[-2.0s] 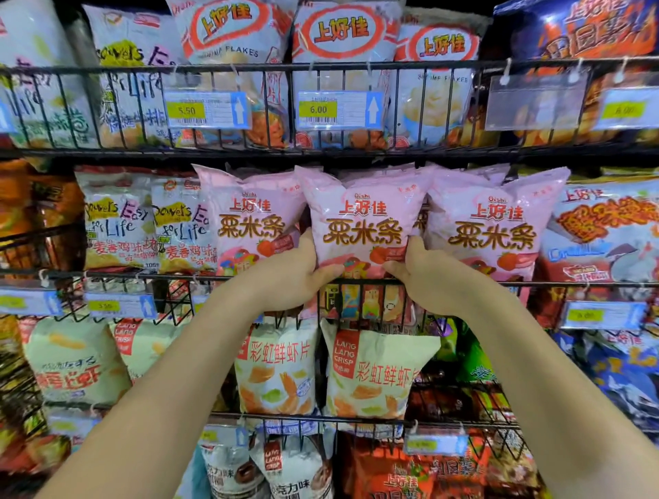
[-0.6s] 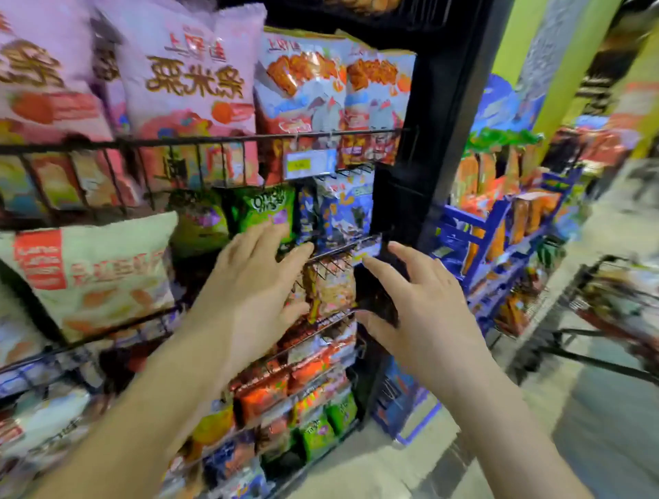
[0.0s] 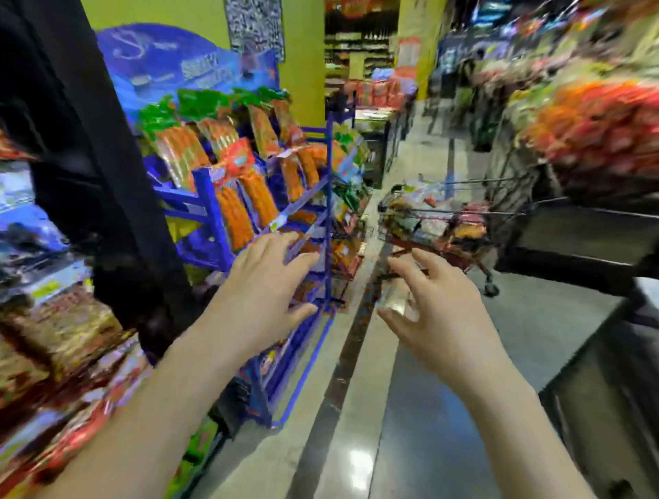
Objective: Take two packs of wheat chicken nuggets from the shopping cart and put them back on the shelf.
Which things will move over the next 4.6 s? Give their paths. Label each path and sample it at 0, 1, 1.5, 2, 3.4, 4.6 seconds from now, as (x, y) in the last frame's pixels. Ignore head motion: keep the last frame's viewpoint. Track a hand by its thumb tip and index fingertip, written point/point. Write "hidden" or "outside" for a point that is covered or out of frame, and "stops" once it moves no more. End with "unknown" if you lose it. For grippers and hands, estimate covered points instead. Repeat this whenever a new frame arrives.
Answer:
white and yellow wheat chicken nuggets bag: hidden (411, 193) (411, 193) (411, 193) (411, 193) (398, 176)
left hand: (313, 315)/(313, 256) (405, 186)/(408, 167) (413, 173)/(415, 160) (419, 169)/(420, 160) (411, 191)/(401, 199) (398, 177)/(396, 179)
right hand: (378, 315)/(388, 263) (429, 192)/(437, 176) (432, 174)/(438, 161) (435, 168)/(438, 158) (431, 186)/(434, 182) (427, 183)/(433, 188)

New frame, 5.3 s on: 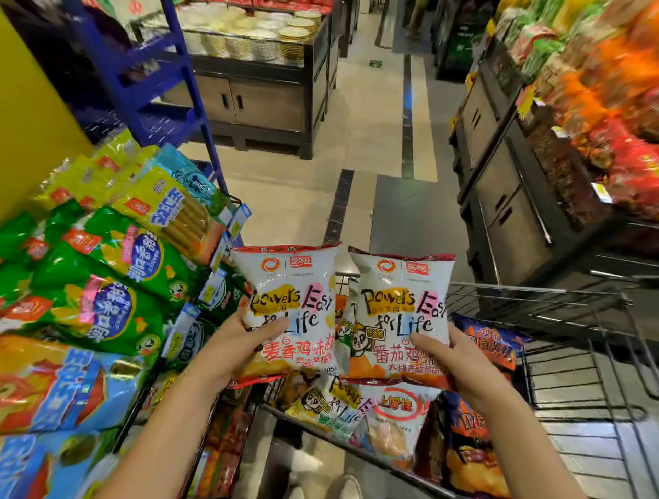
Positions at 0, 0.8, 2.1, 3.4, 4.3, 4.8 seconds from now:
white and yellow wheat chicken nuggets bag: (288, 312) (223, 444) hidden hidden hidden hidden
white and dark red tomato chicken nuggets bag: (397, 317) (328, 345) hidden hidden hidden hidden
left hand: (289, 320)/(281, 297) (223, 460)/(211, 429) unknown
right hand: (410, 341)/(410, 323) (358, 364)/(337, 336) unknown

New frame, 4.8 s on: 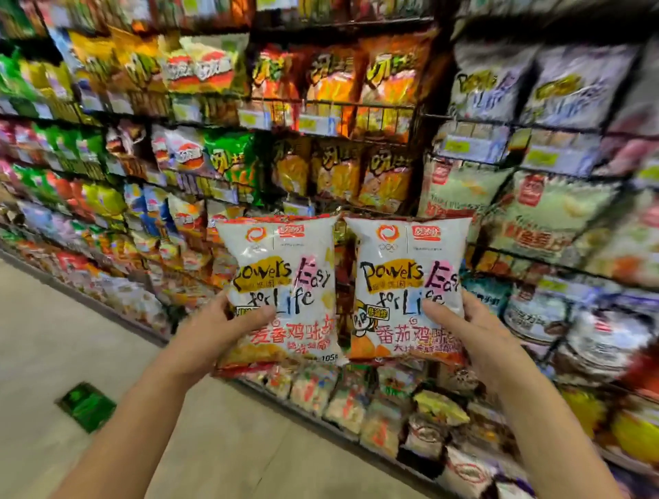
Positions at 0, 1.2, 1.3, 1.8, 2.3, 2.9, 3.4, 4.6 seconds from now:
white and yellow wheat chicken nuggets bag: (282, 291) (458, 107) (462, 101) (465, 87) (459, 90) (468, 97) (493, 80) (512, 88)
white and dark red tomato chicken nuggets bag: (406, 289) (609, 77) (612, 74) (635, 37) (586, 89) (577, 102) (574, 86) (574, 86)
left hand: (280, 310)/(269, 287) (471, 91)/(448, 85) (477, 84)/(456, 81) (476, 74)/(465, 66) (470, 73)/(455, 73) (477, 84)/(472, 72) (495, 67)/(493, 49) (472, 80)/(477, 57)
right hand: (425, 298)/(424, 277) (621, 95)/(630, 91) (625, 95)/(630, 89) (627, 75)/(654, 45) (591, 107)/(605, 93) (590, 115)/(613, 113) (580, 80)/(616, 67) (517, 86)/(534, 67)

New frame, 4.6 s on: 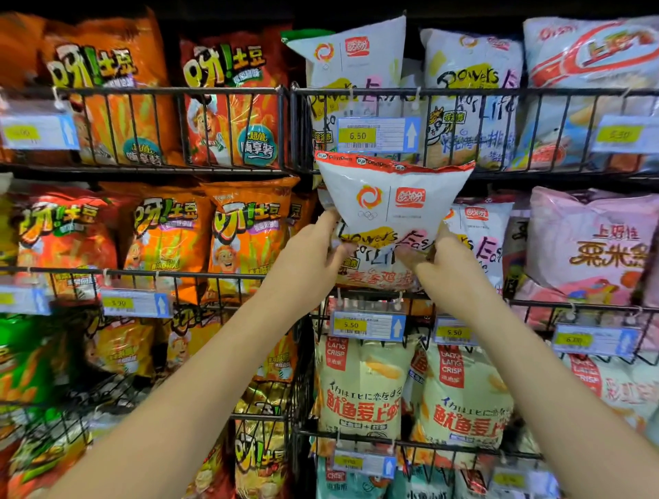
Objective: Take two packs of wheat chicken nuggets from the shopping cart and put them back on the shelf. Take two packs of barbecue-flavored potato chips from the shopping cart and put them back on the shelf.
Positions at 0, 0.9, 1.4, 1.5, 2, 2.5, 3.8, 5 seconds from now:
white and yellow wheat chicken nuggets bag: (383, 231) (361, 251) (361, 249) (361, 249) (361, 249) hidden hidden hidden
left hand: (346, 244)/(346, 217) (355, 252)/(308, 219) (391, 271)/(373, 226) (419, 288)/(408, 239) (629, 475)/(622, 402) unknown
right hand: (398, 248)/(408, 226) (378, 260)/(403, 273) (427, 282)/(440, 242) (453, 307)/(462, 254) outside unknown

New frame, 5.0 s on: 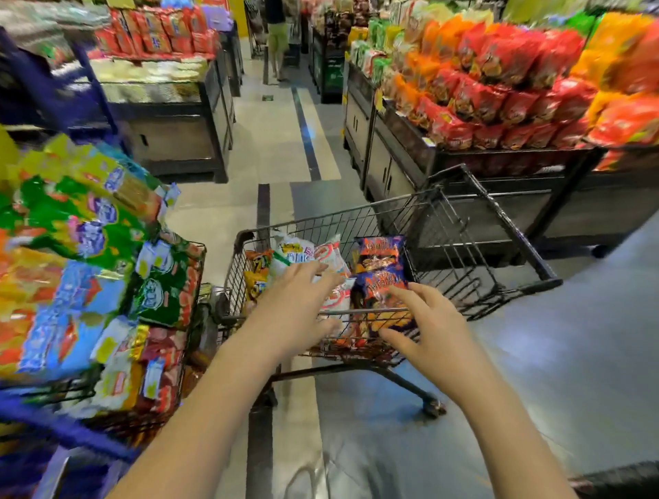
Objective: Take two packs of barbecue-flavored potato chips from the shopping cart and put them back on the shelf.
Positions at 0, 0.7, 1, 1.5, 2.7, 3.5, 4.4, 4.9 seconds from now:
blue barbecue potato chips bag: (383, 296) (383, 296) (383, 296) (383, 298) (374, 280) (340, 253) (316, 225) (307, 223)
blue barbecue potato chips bag: (378, 255) (378, 255) (378, 255) (378, 255) (378, 255) (381, 259) (381, 218) (367, 213)
left hand: (341, 320)/(344, 274) (373, 259)/(375, 236) (380, 266)/(376, 248) (382, 298)/(374, 292) (378, 272)/(365, 266) (345, 233)/(329, 244) (321, 203)/(308, 214) (316, 202)/(299, 212)
right hand: (381, 332)/(389, 286) (397, 262)/(402, 240) (401, 266)/(402, 248) (397, 276)/(397, 262) (412, 245)/(411, 248) (374, 260)/(389, 263) (382, 213)/(385, 219) (374, 205)/(369, 206)

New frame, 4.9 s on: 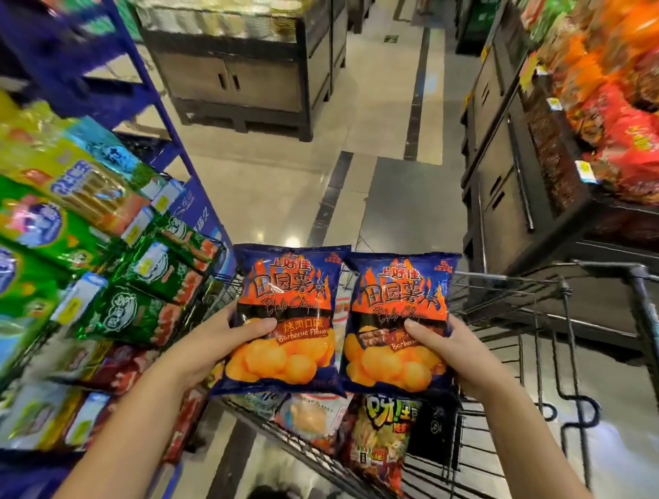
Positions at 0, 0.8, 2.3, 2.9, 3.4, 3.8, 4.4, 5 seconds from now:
blue barbecue potato chips bag: (285, 319) outside hidden hidden hidden hidden hidden hidden
blue barbecue potato chips bag: (396, 324) outside hidden hidden hidden hidden hidden hidden
left hand: (280, 324)/(275, 300) outside unknown
right hand: (405, 328)/(404, 313) outside unknown

